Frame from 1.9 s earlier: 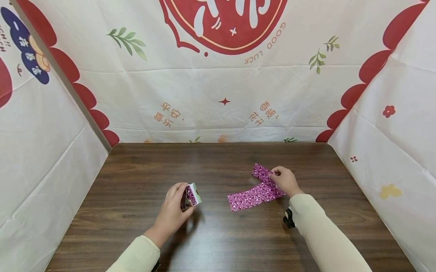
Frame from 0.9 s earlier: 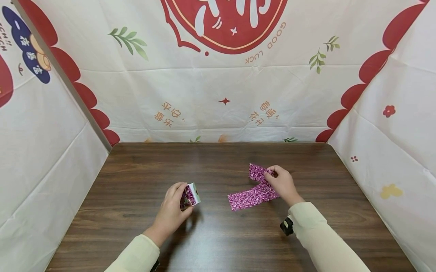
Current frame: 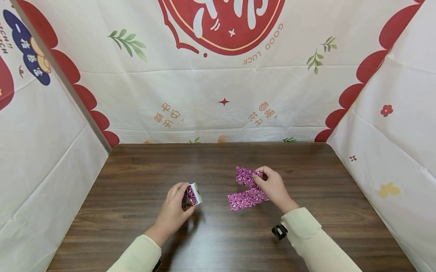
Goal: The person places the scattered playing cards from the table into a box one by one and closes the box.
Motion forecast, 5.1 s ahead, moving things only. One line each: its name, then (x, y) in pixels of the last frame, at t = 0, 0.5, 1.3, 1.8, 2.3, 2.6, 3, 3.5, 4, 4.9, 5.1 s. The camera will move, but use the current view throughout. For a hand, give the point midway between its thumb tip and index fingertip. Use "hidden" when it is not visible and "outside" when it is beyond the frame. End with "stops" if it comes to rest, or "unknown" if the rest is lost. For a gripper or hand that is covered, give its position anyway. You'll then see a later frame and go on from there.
pink patterned playing card: (248, 178) (240, 181) (225, 187) (215, 189) (208, 192) (203, 192) (203, 192) (203, 193) (202, 193) stops
right hand: (261, 176) (252, 179) (237, 182) (226, 184) (218, 186) (216, 186) (213, 187) (213, 188) (210, 187) stops

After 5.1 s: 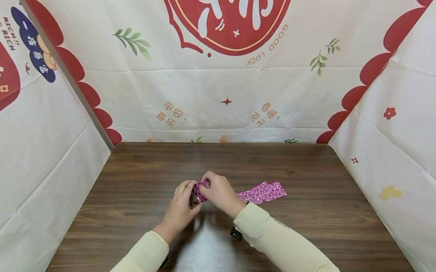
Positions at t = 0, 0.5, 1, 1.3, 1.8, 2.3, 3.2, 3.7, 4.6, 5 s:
right hand: (209, 185) (208, 184) (206, 187) (207, 187) (209, 187) (221, 190) (260, 184) (270, 185) (281, 188) (282, 188)

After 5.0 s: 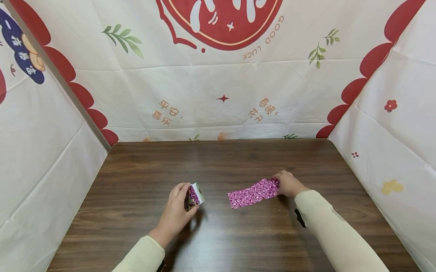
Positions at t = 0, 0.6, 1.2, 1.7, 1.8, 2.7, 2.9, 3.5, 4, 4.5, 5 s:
pink patterned playing card: (272, 187) (273, 187) (274, 188) (277, 189) (278, 189) (278, 190) (278, 190) (278, 189) (275, 187) (269, 186) (263, 185)
right hand: (281, 185) (282, 187) (285, 186) (291, 186) (291, 187) (291, 190) (291, 190) (290, 188) (286, 187) (279, 184) (273, 182)

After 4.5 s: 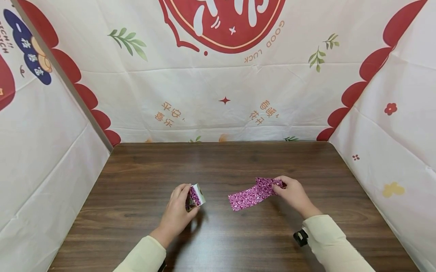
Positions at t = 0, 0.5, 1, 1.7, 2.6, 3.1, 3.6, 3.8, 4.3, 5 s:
pink patterned playing card: (270, 187) (264, 185) (257, 184) (242, 184) (222, 191) (215, 193) (209, 194) (208, 194) (207, 193) (205, 191)
right hand: (280, 185) (274, 183) (268, 182) (254, 185) (235, 192) (227, 193) (221, 193) (220, 192) (217, 191) (215, 189)

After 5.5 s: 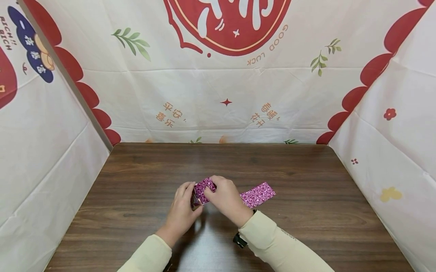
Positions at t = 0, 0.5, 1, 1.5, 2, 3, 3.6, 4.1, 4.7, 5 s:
right hand: (215, 188) (213, 188) (211, 187) (213, 189) (219, 191) (245, 190) (262, 189) (267, 192) stops

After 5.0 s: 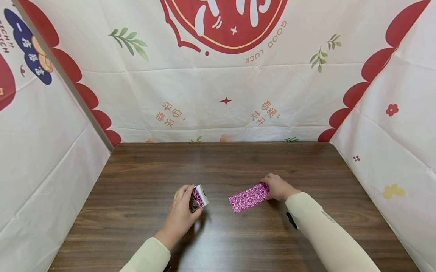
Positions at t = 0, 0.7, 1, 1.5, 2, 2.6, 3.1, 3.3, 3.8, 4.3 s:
pink patterned playing card: (261, 192) (262, 190) (264, 190) (265, 191) (266, 193) (265, 191) (263, 189) (262, 189) (257, 188) (252, 188)
right hand: (270, 189) (272, 190) (273, 190) (277, 188) (279, 187) (277, 190) (274, 187) (273, 187) (267, 185) (262, 184)

